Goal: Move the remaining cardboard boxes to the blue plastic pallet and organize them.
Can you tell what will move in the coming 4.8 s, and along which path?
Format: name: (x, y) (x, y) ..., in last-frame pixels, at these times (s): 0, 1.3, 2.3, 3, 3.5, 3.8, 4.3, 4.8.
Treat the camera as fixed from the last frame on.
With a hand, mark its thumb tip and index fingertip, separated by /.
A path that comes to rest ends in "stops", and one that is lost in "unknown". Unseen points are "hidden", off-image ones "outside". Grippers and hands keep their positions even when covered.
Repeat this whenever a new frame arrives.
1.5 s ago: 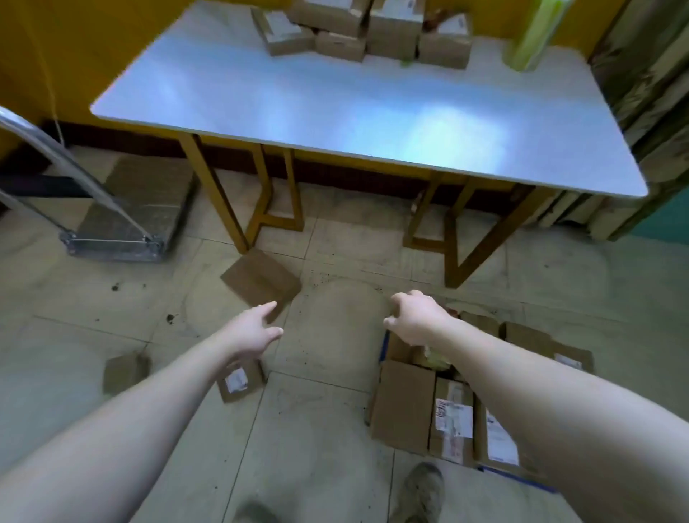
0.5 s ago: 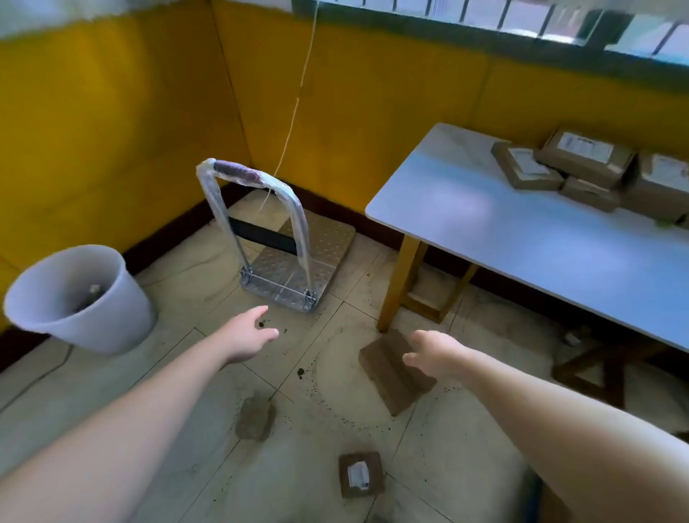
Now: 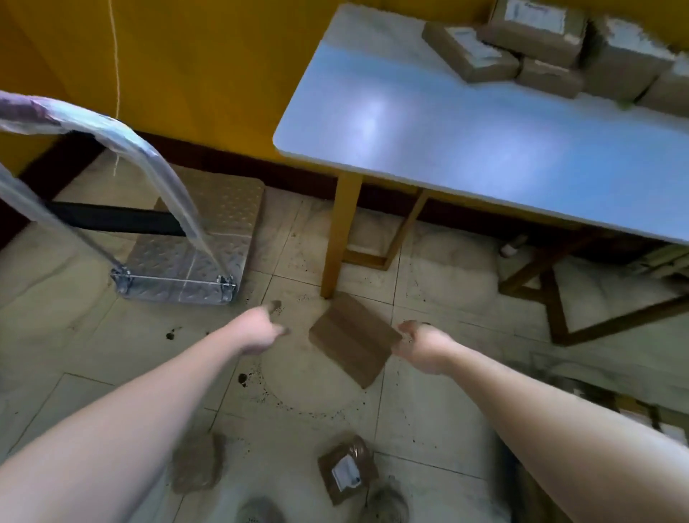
large cardboard box with green print: (354, 339) (349, 347) (506, 348) outside outside outside (664, 421) (612, 427)
left hand: (289, 323)/(277, 296) (329, 361)/(317, 348) (525, 446)/(484, 356) unknown
right hand: (392, 342)/(401, 321) (376, 371)/(388, 363) outside unknown

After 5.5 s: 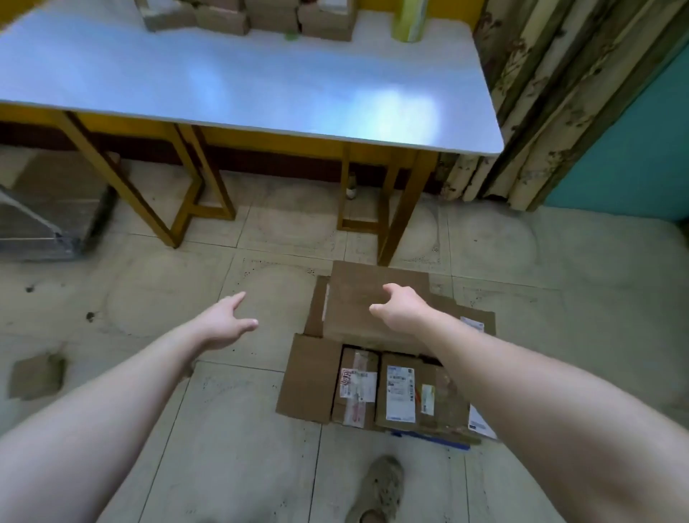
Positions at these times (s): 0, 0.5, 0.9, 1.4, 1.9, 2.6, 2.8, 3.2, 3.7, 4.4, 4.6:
small flat cardboard box with torn white label: (151, 375) (151, 375) (151, 375) (151, 375) (143, 371) (132, 368) (94, 369) outside outside (273, 473) (283, 471)
left hand: (259, 320)/(242, 289) outside outside outside (78, 379)/(68, 373) (85, 373)/(86, 369) (24, 372)/(31, 368) outside outside (221, 477)/(236, 453) (256, 440)/(267, 423)
right hand: (373, 304)/(385, 281) outside/(42, 332) outside outside (113, 360)/(135, 346) (114, 362)/(121, 354) (62, 360)/(77, 352) outside outside outside/(285, 508) outside/(317, 474)

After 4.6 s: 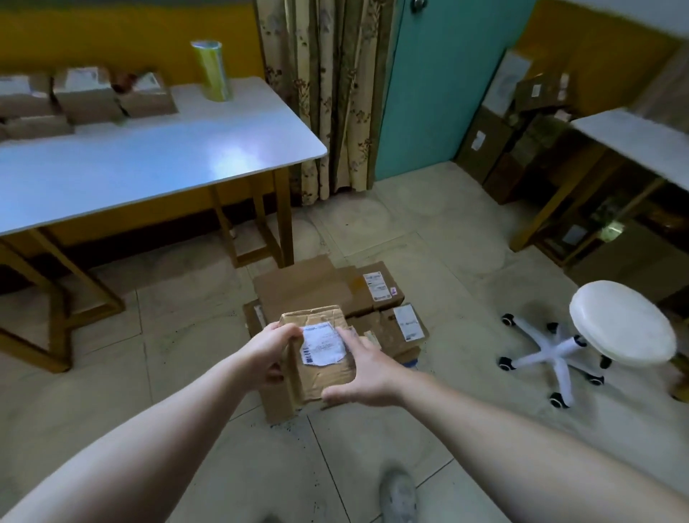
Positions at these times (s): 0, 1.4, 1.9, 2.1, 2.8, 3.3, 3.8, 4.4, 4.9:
small flat cardboard box with torn white label: (320, 353) (289, 366) (281, 360) stops
left hand: (300, 334)/(298, 334) (285, 369)/(270, 362) (233, 386)/(212, 379) (131, 437)/(104, 432) outside outside outside outside outside
right hand: (318, 397)/(336, 325) (306, 385)/(297, 351) (276, 363)/(276, 334) (203, 382)/(204, 349) outside outside outside outside outside

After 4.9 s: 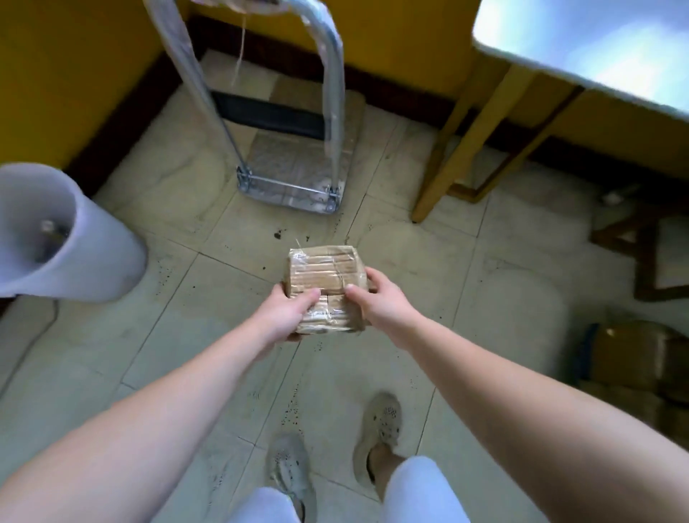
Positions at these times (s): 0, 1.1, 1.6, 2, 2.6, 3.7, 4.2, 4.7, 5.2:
small flat cardboard box with torn white label: (681, 428) (681, 428) (681, 428) (681, 428) (681, 428) outside outside outside outside
small tape-wrapped cardboard box: (326, 288) hidden hidden outside outside outside outside outside outside

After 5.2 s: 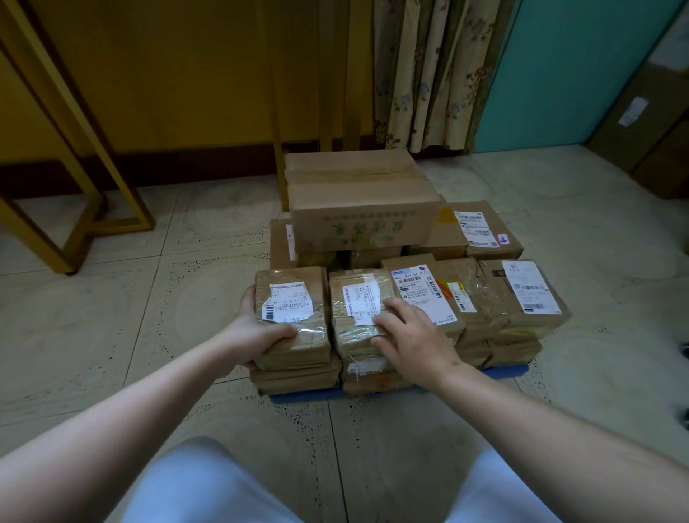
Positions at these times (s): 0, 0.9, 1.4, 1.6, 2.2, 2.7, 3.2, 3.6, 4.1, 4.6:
large cardboard box with green print: (358, 198) (358, 198) (358, 198) (358, 198) (358, 198) (358, 198) (363, 205) (349, 211) (346, 217) (344, 223)
small tape-wrapped cardboard box: (363, 311) (377, 316) stops
left hand: (298, 328)/(261, 282) (376, 339)/(365, 280) (376, 346)/(375, 282) (374, 348)/(372, 282) (425, 344)/(416, 289) (441, 324)/(428, 278) (322, 204)/(290, 189) (304, 214)/(283, 200) (293, 220)/(273, 207) (291, 226)/(264, 213)
right hand: (373, 338)/(375, 323) (421, 300)/(427, 281) (424, 345)/(414, 298) (428, 346)/(416, 306) (466, 309)/(466, 296) (480, 311)/(483, 292) (424, 213)/(450, 182) (416, 212)/(422, 193) (411, 221)/(416, 204) (406, 229)/(414, 214)

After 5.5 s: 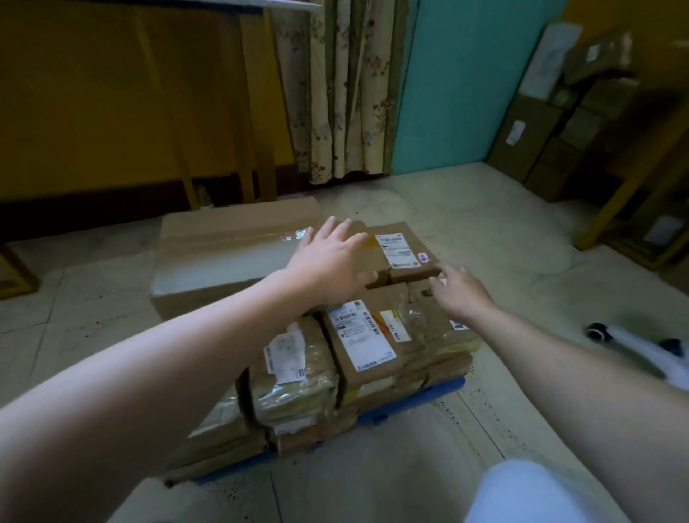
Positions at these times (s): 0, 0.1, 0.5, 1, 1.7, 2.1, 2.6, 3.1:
left hand: (377, 268)/(370, 225) (411, 286)/(408, 244) (439, 361)/(424, 308) (454, 345)/(424, 310) (387, 279)/(371, 253) (386, 278)/(375, 263) (408, 287)/(389, 266) (426, 328)/(396, 292)
right hand: (432, 275)/(435, 262) (447, 292)/(451, 277) (461, 325)/(472, 290) (462, 317)/(470, 293) (431, 272)/(429, 260) (452, 274)/(436, 270) (438, 287)/(433, 267) (436, 316)/(418, 286)

